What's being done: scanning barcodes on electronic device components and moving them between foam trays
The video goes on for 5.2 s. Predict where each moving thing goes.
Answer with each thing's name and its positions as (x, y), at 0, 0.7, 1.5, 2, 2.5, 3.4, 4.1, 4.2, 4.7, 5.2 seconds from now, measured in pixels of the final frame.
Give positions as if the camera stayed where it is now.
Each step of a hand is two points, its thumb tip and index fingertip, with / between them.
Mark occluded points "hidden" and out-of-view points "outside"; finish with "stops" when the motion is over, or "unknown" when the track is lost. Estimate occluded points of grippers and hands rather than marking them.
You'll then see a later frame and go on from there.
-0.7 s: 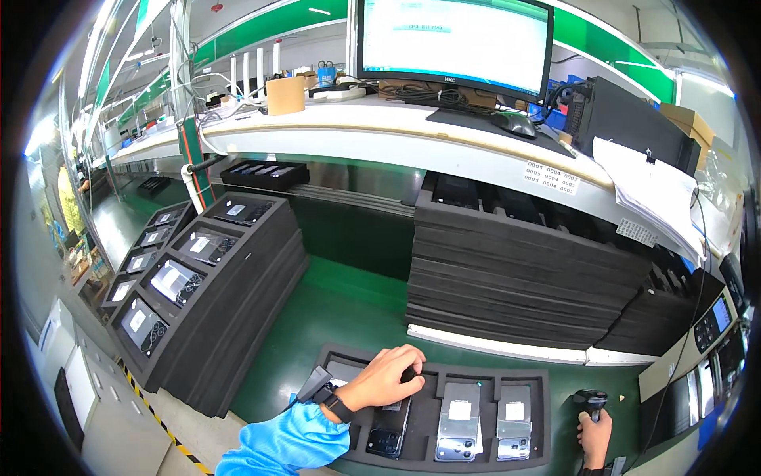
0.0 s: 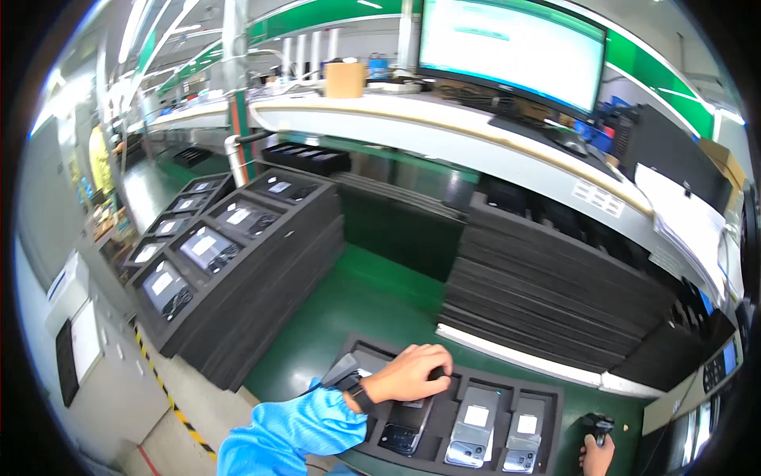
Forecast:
black handheld barcode scanner: (597, 431) (596, 432) (595, 436) (595, 436) (595, 436) (594, 432) (403, 409) (374, 408) (459, 432) (610, 435)
left hand: (444, 382)/(444, 374) (447, 379)/(443, 366) (446, 377)/(441, 365) (449, 376)/(444, 364) (446, 378)/(440, 366) (451, 384)/(453, 354) outside unknown

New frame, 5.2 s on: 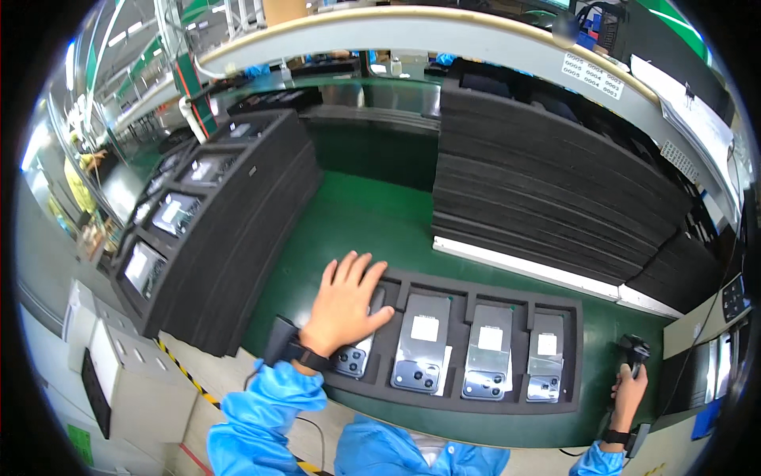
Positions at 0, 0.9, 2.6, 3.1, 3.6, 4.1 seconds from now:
black handheld barcode scanner: (633, 357) (623, 336) stops
blue phone with white sticker: (358, 339) (358, 339) (354, 338) (346, 331) (346, 335) (339, 335)
white barcode label: hidden hidden hidden hidden (677, 345) (369, 334)
left hand: (384, 309)/(378, 266) (384, 306)/(379, 265) (383, 298)/(377, 261) (375, 285)/(374, 267) stops
right hand: (625, 367)/(627, 364) (614, 345)/(614, 345) (648, 342)/(662, 339) unknown

